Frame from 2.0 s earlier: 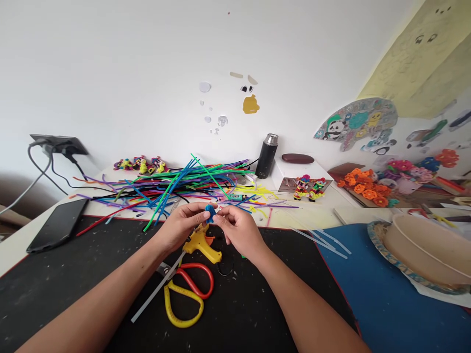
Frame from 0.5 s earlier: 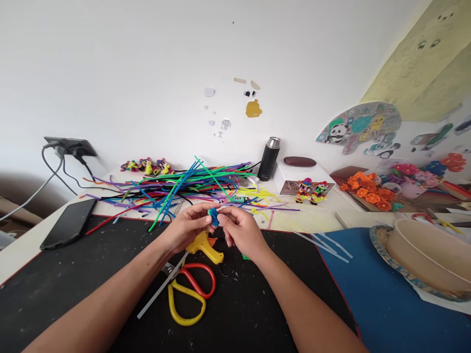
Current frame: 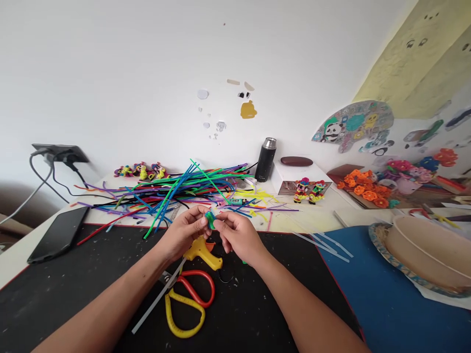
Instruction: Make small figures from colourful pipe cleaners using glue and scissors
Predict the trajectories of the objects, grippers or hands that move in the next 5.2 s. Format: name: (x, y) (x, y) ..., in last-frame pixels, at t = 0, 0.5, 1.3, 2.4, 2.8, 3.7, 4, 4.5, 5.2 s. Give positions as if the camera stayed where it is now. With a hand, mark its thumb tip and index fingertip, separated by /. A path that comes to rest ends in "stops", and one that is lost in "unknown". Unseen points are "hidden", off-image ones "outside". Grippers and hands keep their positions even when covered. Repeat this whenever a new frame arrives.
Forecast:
blue pipe cleaner figure: (210, 220) (212, 221) (211, 220) (199, 209) (196, 208) (190, 205) (185, 200) (202, 220) (200, 216)
small green pipe cleaner piece: (244, 262) (244, 262) (244, 262) (246, 259) (245, 239) (250, 222) stops
yellow hot glue gun: (199, 249) (199, 249) (199, 249) (199, 249) (199, 249) (202, 243) (211, 229) (220, 216) (225, 206)
left hand: (208, 218)/(210, 217) (207, 220)/(213, 216) (211, 222)/(212, 219) (197, 207)/(197, 209) (196, 205)/(196, 210) (188, 201)/(189, 206) (184, 197)/(184, 203) (207, 220)/(202, 221) (205, 215)/(201, 218)
right hand: (213, 221)/(213, 223) (216, 215)/(216, 227) (212, 222)/(213, 224) (250, 264)/(252, 262) (230, 246)/(236, 240) (206, 257)/(214, 246) (214, 243)/(217, 236) (219, 224)/(218, 226) (225, 205)/(218, 212)

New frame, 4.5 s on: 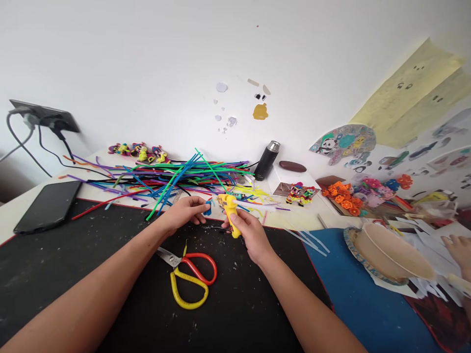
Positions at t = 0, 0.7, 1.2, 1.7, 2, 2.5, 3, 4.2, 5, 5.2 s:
blue pipe cleaner figure: (208, 208) (207, 204) (204, 196) (208, 198) (209, 199) (210, 201) (210, 201) (208, 198) stops
yellow hot glue gun: (230, 206) (235, 197) (237, 204) (238, 205) stops
left hand: (214, 208)/(207, 209) (213, 204)/(206, 206) (206, 194)/(202, 196) (210, 197)/(206, 198) (211, 198)/(209, 198) (212, 199)/(209, 199) (212, 199)/(209, 199) (210, 197)/(207, 197) stops
right hand: (230, 213)/(224, 215) (237, 196)/(227, 202) (234, 205)/(221, 215) (233, 205)/(225, 223) (233, 207)/(226, 226) (232, 206)/(227, 227) (232, 206)/(228, 228) stops

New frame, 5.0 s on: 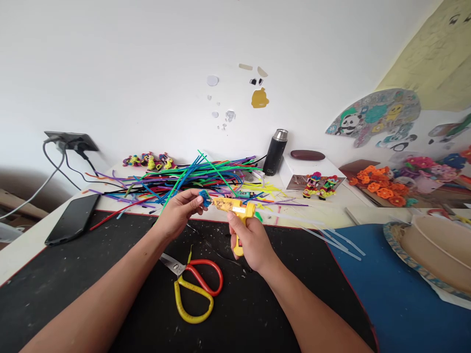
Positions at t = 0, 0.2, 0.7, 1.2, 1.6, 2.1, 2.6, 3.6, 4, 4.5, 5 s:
blue pipe cleaner figure: (205, 199) (204, 199) (203, 198) (202, 197) (202, 197) (205, 200) (203, 199) (191, 188) (193, 191) (198, 195) (201, 197)
yellow hot glue gun: (238, 208) (240, 208) (239, 208) (239, 208) (237, 210) (237, 210) (240, 208) (226, 218) (214, 232) (197, 252) (198, 256)
left hand: (205, 198)/(204, 199) (204, 198)/(204, 198) (203, 197)/(202, 197) (201, 197)/(201, 197) (201, 197)/(200, 196) (204, 199)/(203, 199) (203, 198)/(202, 198) (190, 188)/(188, 189) (192, 190)/(192, 192) (197, 195)/(199, 194) (200, 196)/(202, 197)
right hand: (226, 209)/(232, 234) (227, 209)/(233, 234) (225, 209)/(233, 234) (226, 209)/(233, 233) (224, 212)/(231, 236) (224, 211)/(231, 236) (226, 210)/(233, 234) (216, 226)/(222, 236) (205, 243)/(215, 236) (202, 261)/(211, 250) (259, 216)/(260, 215)

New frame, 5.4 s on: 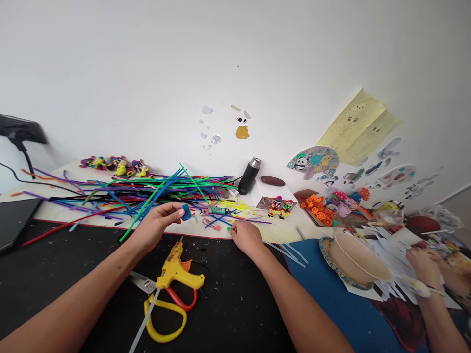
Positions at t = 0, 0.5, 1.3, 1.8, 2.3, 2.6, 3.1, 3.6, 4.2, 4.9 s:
blue pipe cleaner figure: (185, 212) (188, 213) (193, 219) stops
small green pipe cleaner piece: (230, 228) (207, 219) (201, 216) stops
left hand: (187, 211)/(186, 212) (189, 212)/(187, 215) (197, 218)/(191, 218) (197, 219)/(192, 218) (197, 219)/(192, 219) (198, 220)/(192, 221) (200, 222)/(193, 222) (198, 218)/(194, 220) (200, 220)/(196, 222) (197, 217)/(193, 220)
right hand: (233, 231)/(231, 232) (208, 220)/(209, 222) (202, 216)/(202, 219) (200, 217)/(201, 221) (200, 218)/(201, 222) (199, 218)/(202, 222) (198, 218)/(202, 223) (199, 217)/(202, 223) (200, 217)/(203, 220) (204, 212)/(205, 214)

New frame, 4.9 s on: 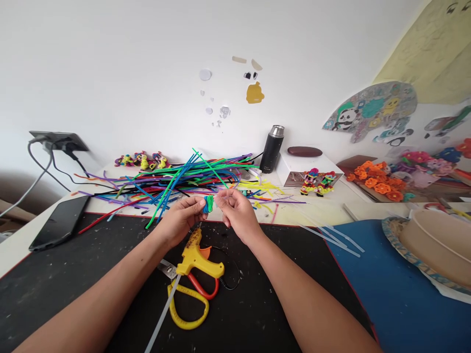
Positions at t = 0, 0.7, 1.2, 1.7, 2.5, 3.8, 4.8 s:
blue pipe cleaner figure: (206, 205) (206, 206) (207, 206) (209, 215) (207, 202) (211, 200) (206, 203)
small green pipe cleaner piece: (210, 203) (210, 204) (210, 205) (213, 217) (212, 206) hidden (212, 204)
right hand: (214, 196)/(219, 198) (203, 213)/(205, 197) (202, 215)/(205, 195) (208, 202)/(213, 206) (213, 197)/(215, 204) (209, 202)/(215, 206) (214, 198)/(215, 206)

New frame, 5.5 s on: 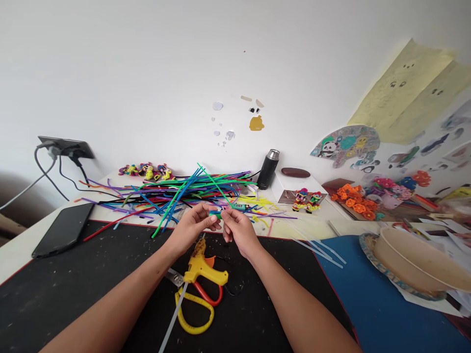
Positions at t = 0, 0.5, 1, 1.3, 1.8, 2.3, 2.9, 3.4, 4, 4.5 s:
blue pipe cleaner figure: (213, 214) (211, 210) (214, 214) (216, 217) (214, 215) (214, 221) (200, 203) stops
small green pipe cleaner piece: (218, 216) (215, 211) (221, 216) (223, 219) (221, 217) (213, 211) (204, 203) (202, 203) stops
left hand: (219, 216)/(216, 214) (212, 210)/(210, 212) (220, 217)/(216, 212) (223, 222)/(217, 215) (221, 220)/(215, 213) (222, 226)/(215, 218) (206, 206)/(198, 204) (204, 205)/(195, 204) stops
right hand: (221, 211)/(221, 218) (226, 208)/(222, 217) (231, 203)/(225, 214) (225, 208)/(225, 221) (229, 206)/(223, 216) (217, 216)/(218, 218) (194, 246)/(200, 244) (185, 291)/(194, 264) (198, 275)/(200, 258) (208, 249)/(208, 242)

